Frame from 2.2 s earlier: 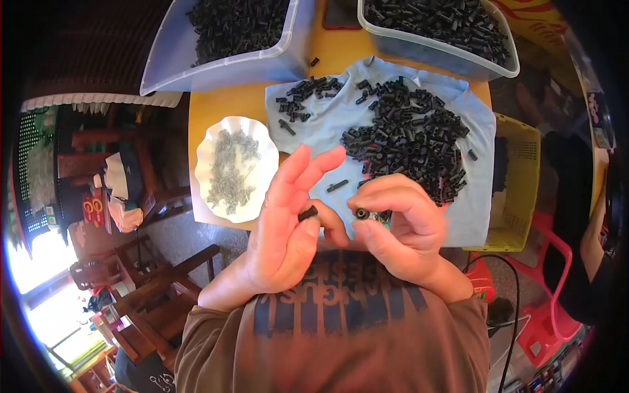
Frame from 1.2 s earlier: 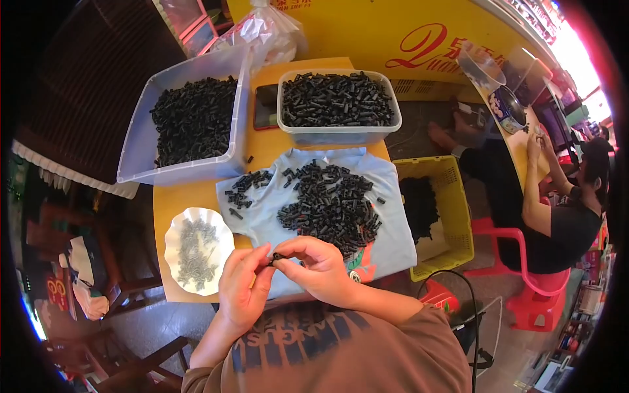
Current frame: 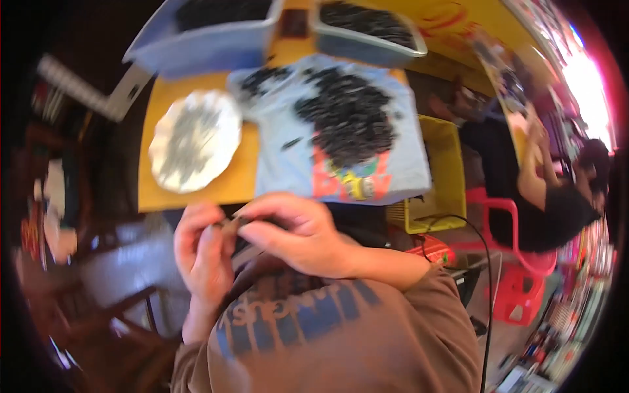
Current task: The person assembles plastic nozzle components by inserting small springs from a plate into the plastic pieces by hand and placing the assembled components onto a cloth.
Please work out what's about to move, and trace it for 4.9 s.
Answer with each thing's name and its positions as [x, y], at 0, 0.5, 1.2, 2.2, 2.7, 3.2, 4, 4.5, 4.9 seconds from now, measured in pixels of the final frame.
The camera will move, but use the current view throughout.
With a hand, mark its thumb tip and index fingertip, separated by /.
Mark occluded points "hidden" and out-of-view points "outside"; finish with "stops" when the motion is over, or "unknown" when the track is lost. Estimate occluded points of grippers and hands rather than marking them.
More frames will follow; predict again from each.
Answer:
black plastic nozzle sleeve: [241, 222] [253, 248] [292, 154] [281, 159] [287, 146] [275, 138] [284, 142] [285, 150] [279, 150]
short black plastic plunger: [218, 226] [235, 256] [283, 158] [275, 153] [273, 144] [270, 136] [276, 142] stops
left hand: [215, 229]/[214, 219] [229, 262]/[231, 247] [280, 161]/[279, 149] [270, 155]/[272, 134] [271, 165]/[280, 126] [272, 162]/[270, 115] [284, 153]/[281, 114] [293, 156]/[279, 130] [285, 155]/[273, 133]
right hand: [251, 232]/[240, 216] [257, 259]/[246, 245] [294, 166]/[302, 142] [282, 167]/[277, 155] [288, 151]/[280, 143] [283, 143]/[274, 136] [288, 142]/[278, 136] [295, 135]/[277, 146] [289, 139]/[273, 151]

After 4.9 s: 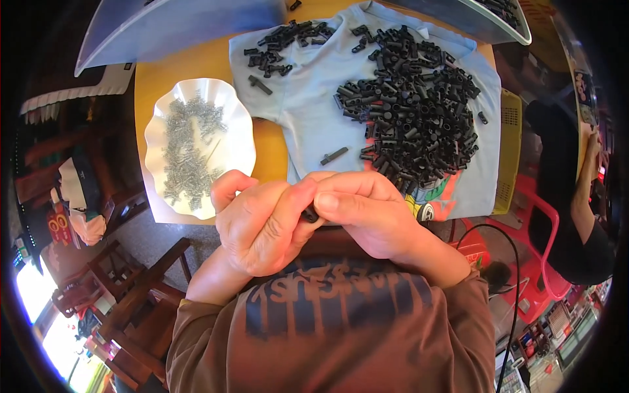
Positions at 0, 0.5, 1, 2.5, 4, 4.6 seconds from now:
left hand: [321, 213]/[301, 182] [316, 206]/[313, 171] [333, 215]/[347, 193] [358, 164]/[368, 145] [269, 151]/[280, 146] [288, 88]/[285, 78]
right hand: [327, 199]/[302, 216] [421, 79]/[431, 61] [547, 119]/[567, 93] [476, 208]/[480, 203] [408, 147]/[414, 134] [415, 167]/[419, 134]

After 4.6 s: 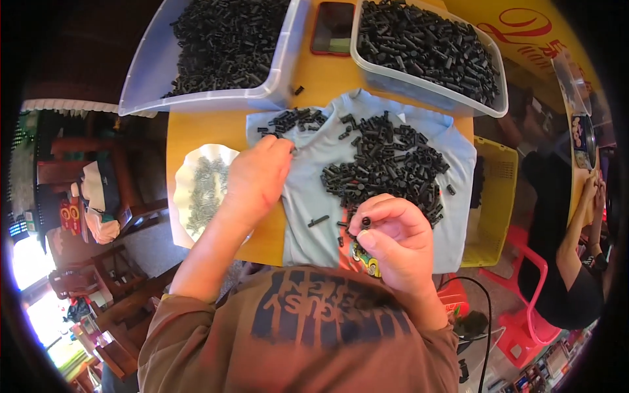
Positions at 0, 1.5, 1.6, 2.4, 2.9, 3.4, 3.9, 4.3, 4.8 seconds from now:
black plastic nozzle sleeve: [366, 223] [313, 246] [320, 251] [295, 248] [296, 243] [289, 243] [254, 217] [240, 214] [229, 211]
left hand: [289, 159]/[287, 151] [250, 221]/[267, 210] [213, 205]/[220, 196] [228, 196]/[224, 193] [224, 197]/[221, 186] [234, 194]/[228, 190] [229, 222]/[221, 218] [229, 226]/[222, 222] [226, 227]/[221, 224]
right hand: [362, 238]/[365, 216] [313, 262]/[310, 242] [318, 264]/[318, 246] [296, 261]/[292, 244] [296, 255]/[293, 240] [289, 253]/[288, 241] [259, 232]/[256, 216] [240, 224]/[239, 209] [230, 222]/[229, 207]

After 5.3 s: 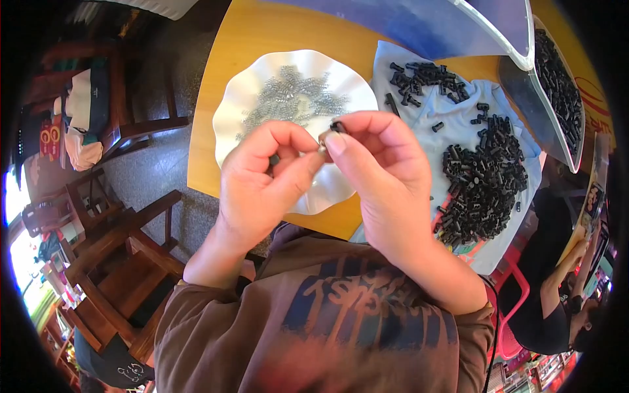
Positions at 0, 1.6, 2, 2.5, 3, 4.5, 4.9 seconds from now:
black plastic nozzle sleeve: [337, 128] [450, 220] [464, 219] [481, 219] [482, 222] [482, 246] [481, 255]
short black plastic plunger: [437, 126] [437, 126] [437, 126] [455, 200] [461, 227] [490, 246] hidden
left hand: [319, 161]/[311, 146] [427, 151]/[446, 134] [428, 135]/[422, 119] [441, 204]/[443, 192] [446, 233]/[452, 219] [471, 238]/[503, 233] [470, 248]/[496, 244]
right hand: [341, 141]/[342, 121] [438, 230]/[450, 218] [457, 226]/[468, 213] [470, 227]/[487, 216] [474, 232]/[486, 216] [475, 254]/[490, 241] [483, 258]/[474, 240]

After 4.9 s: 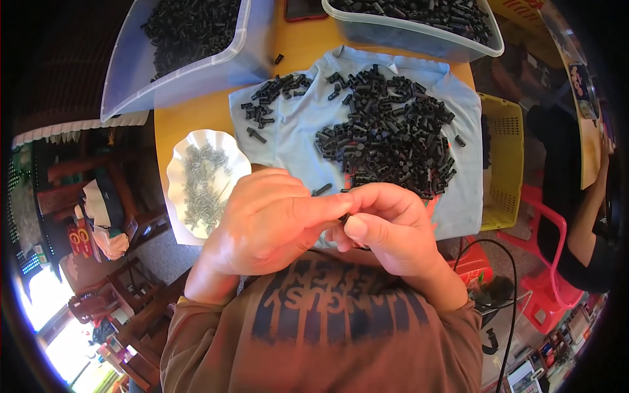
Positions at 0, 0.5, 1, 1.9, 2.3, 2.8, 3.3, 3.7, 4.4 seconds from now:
black plastic nozzle sleeve: [346, 219] hidden hidden [328, 225] [327, 234] [329, 205] hidden hidden hidden
short black plastic plunger: hidden hidden hidden [326, 220] [323, 226] [326, 199] hidden hidden hidden
left hand: [331, 217]/[345, 201] [316, 219]/[338, 187] [316, 226]/[328, 190] [322, 227]/[327, 193] [328, 235]/[339, 189] [334, 224]/[334, 165] [336, 227]/[343, 196] [338, 177]/[342, 158] [355, 150]/[347, 143]
right hand: [352, 222]/[335, 207] [341, 218]/[321, 207] [334, 224]/[319, 220] [332, 237]/[323, 218] [333, 246]/[321, 227] [337, 212]/[335, 205] [464, 15]/[479, 9] [423, 135]/[433, 117] [408, 154]/[414, 142]

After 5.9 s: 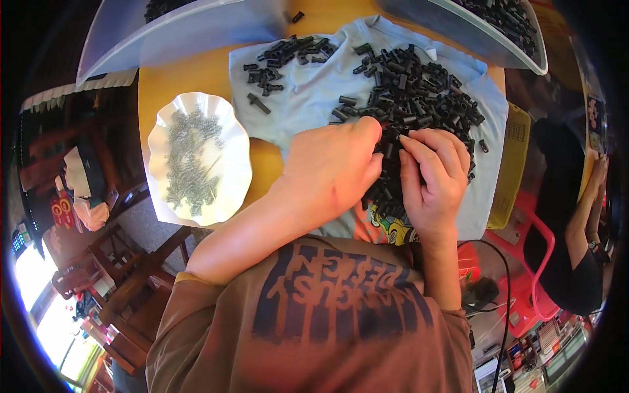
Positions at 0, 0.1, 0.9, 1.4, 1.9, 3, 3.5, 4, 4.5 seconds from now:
black plastic nozzle sleeve: hidden hidden hidden [379, 183] [392, 179] [342, 187] [339, 185] [323, 189] [308, 209]
small metal spring: hidden hidden hidden hidden hidden hidden [225, 147] [225, 157] [294, 208]
left hand: [373, 156]/[368, 139] [371, 156]/[367, 139] [368, 155]/[368, 137] [369, 193]/[368, 171] [334, 236]/[364, 164] [213, 158]/[210, 150] [223, 153]/[216, 149] [219, 168]/[213, 166] [280, 214]/[271, 206]
right hand: [407, 151]/[409, 140] [407, 153]/[409, 142] [411, 155]/[415, 146] [381, 204]/[380, 169] [388, 189]/[393, 171] [338, 202]/[338, 177] [334, 201]/[334, 177] [318, 206]/[317, 182] [307, 219]/[305, 199]

